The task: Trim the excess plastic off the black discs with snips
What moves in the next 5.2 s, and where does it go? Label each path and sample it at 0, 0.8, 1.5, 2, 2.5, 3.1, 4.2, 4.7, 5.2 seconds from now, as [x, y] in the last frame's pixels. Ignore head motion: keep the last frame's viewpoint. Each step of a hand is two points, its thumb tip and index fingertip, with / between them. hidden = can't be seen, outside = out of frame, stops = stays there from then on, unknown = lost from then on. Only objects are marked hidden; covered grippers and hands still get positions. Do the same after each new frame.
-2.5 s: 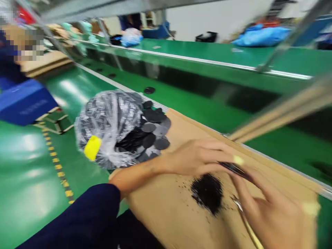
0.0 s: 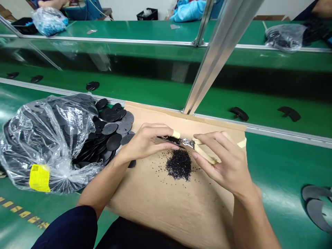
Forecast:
yellow-handled snips: [197, 147] [200, 148] [203, 155] [209, 153] [199, 161] [211, 150] stops
black plastic disc assembly: [171, 140] [174, 143] [176, 148] [180, 149] [183, 144] [187, 147] [183, 148] [183, 147] [179, 131]
left hand: [180, 147]/[181, 138] [184, 147]/[183, 141] [185, 157]/[186, 148] [186, 153]/[186, 145] [181, 146]/[186, 143] [180, 144]/[190, 140] [169, 143]/[182, 144] [178, 146]/[180, 144] [176, 129]/[177, 129]
right hand: [194, 148]/[194, 137] [196, 146]/[196, 140] [198, 152]/[202, 148] [206, 152]/[208, 146] [200, 153]/[195, 153] [210, 146]/[208, 141] [213, 139]/[210, 142] [209, 146]/[207, 143] [205, 150]/[205, 143]

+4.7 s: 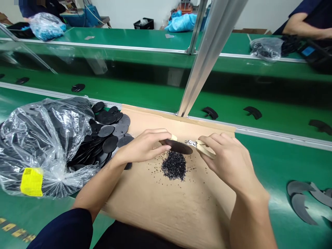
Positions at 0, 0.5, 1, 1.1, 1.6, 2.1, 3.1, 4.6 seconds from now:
yellow-handled snips: [199, 146] [202, 149] [208, 156] [213, 162] [215, 163] [214, 165] [222, 153] [222, 153]
black plastic disc assembly: [176, 146] [172, 131] [160, 101] [157, 103] [157, 102] [144, 100] stops
black crescent plastic piece: [210, 112] [210, 112] [210, 112] [210, 112] [210, 112] [209, 116] [211, 159] [186, 134]
black plastic disc: hidden hidden hidden hidden hidden hidden [126, 142] [172, 130]
left hand: [171, 145]/[173, 143] [170, 129]/[171, 129] [156, 101]/[162, 100] [153, 102]/[159, 102] [164, 113]/[162, 113] [215, 120]/[213, 114] [130, 153]/[132, 143] [175, 126]/[178, 119]
right hand: [200, 144]/[199, 142] [199, 150]/[198, 144] [201, 154]/[199, 148] [205, 157]/[202, 151] [202, 159]/[202, 153] [201, 158]/[202, 154] [212, 159]/[212, 155] [181, 133]/[179, 129]

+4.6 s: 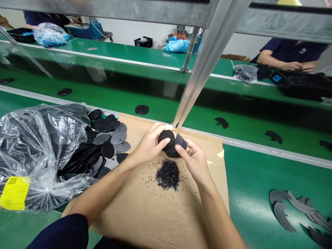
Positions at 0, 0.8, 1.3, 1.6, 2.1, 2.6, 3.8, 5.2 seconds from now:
black crescent plastic piece: [179, 145] [181, 142] [181, 145] [181, 146] [178, 148] [177, 154] [180, 156] [171, 152]
black plastic disc: [167, 140] [170, 142] [172, 144] [173, 146] [174, 148] [175, 154] [176, 156] [166, 151]
left hand: [169, 137]/[172, 130] [171, 136]/[168, 127] [173, 138]/[169, 134] [174, 140]/[171, 134] [175, 149]/[180, 140] [178, 157]/[183, 147] [179, 163]/[186, 149] [172, 151]/[171, 143]
right hand: [174, 143]/[173, 139] [175, 144]/[176, 139] [175, 143]/[177, 147] [176, 142]/[181, 150] [179, 148]/[175, 146] [181, 152]/[173, 151] [182, 154]/[177, 153] [183, 164]/[188, 148]

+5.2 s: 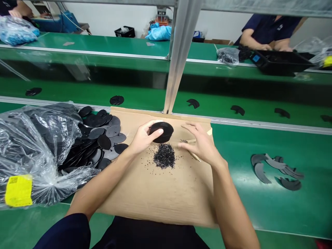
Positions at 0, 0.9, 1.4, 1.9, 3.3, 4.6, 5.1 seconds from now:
yellow-handled snips: [191, 147] [172, 153] [171, 153] [171, 153] [172, 152] [181, 152] [177, 154]
black crescent plastic piece: [164, 131] [156, 149] [156, 150] [156, 150] [158, 150] [164, 153] [165, 155]
black plastic disc: [160, 132] [154, 148] [154, 149] [154, 150] [156, 150] [162, 153] [164, 155]
left hand: [164, 130]/[164, 125] [159, 150]/[159, 145] [159, 151]/[160, 146] [159, 153]/[161, 147] [158, 153]/[162, 147] [158, 152]/[166, 147] [159, 153]/[167, 148]
right hand: [177, 142]/[180, 128] [168, 154]/[167, 145] [168, 153]/[168, 145] [168, 154]/[168, 145] [170, 151]/[169, 146] [178, 150]/[175, 146] [175, 151]/[172, 147]

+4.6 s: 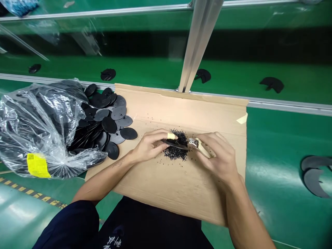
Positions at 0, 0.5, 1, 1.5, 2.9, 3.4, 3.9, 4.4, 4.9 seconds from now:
yellow-handled snips: [200, 146] [192, 148] [191, 148] [194, 148] [192, 148] [200, 138] [215, 135] stops
black crescent plastic piece: [176, 145] [177, 147] [177, 147] [177, 148] [178, 151] [179, 143] [189, 147] [190, 145] [153, 78]
black plastic disc: [174, 145] [175, 147] [175, 147] [174, 148] [176, 151] [176, 143] [187, 147] [188, 145] [152, 78]
left hand: [168, 143]/[178, 138] [169, 144]/[180, 140] [171, 147]/[180, 141] [170, 147]/[180, 142] [171, 151]/[182, 145] [175, 144]/[173, 143] [187, 146]/[186, 143] [188, 144]/[180, 141] [154, 73]/[154, 73]
right hand: [195, 143]/[191, 138] [191, 144]/[187, 139] [193, 141]/[188, 140] [195, 144]/[189, 140] [196, 142]/[189, 141] [196, 139]/[200, 137] [197, 148]/[197, 140] [204, 144]/[197, 141] [209, 139]/[207, 139]

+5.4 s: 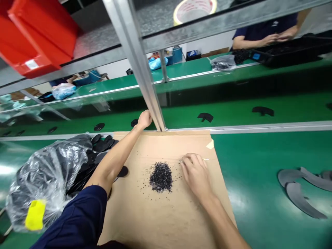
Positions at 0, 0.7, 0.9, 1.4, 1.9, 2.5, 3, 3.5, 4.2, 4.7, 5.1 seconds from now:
yellow-handled snips: [191, 161] [191, 161] [191, 161] [191, 161] [191, 161] [191, 161] [191, 161] [191, 161] [191, 161] [188, 163] [167, 174]
black crescent plastic piece: [149, 118] [167, 165] [166, 166] [165, 170] [161, 171] [160, 173] [160, 175] [157, 183] [157, 184] [148, 169] [148, 174]
black plastic disc: [122, 172] [116, 170] [116, 165] [155, 172] [151, 173] [151, 175] [151, 176] [148, 182] [149, 183] [145, 169] [144, 174]
left hand: [153, 115]/[151, 115] [124, 174]/[126, 167] [120, 166]/[121, 168] [157, 175]/[159, 168] [152, 170]/[155, 158] [153, 171]/[155, 160] [153, 176]/[157, 165] [154, 183]/[156, 175] [153, 185]/[156, 176] [152, 170]/[152, 164] [150, 176]/[152, 170]
right hand: [182, 160]/[180, 161] [162, 162]/[165, 161] [163, 162]/[167, 161] [159, 169]/[164, 172] [157, 171]/[163, 176] [155, 173]/[162, 176] [156, 173]/[160, 176] [156, 179]/[155, 184] [155, 180]/[153, 184] [180, 167]/[181, 158] [158, 176]/[156, 166]

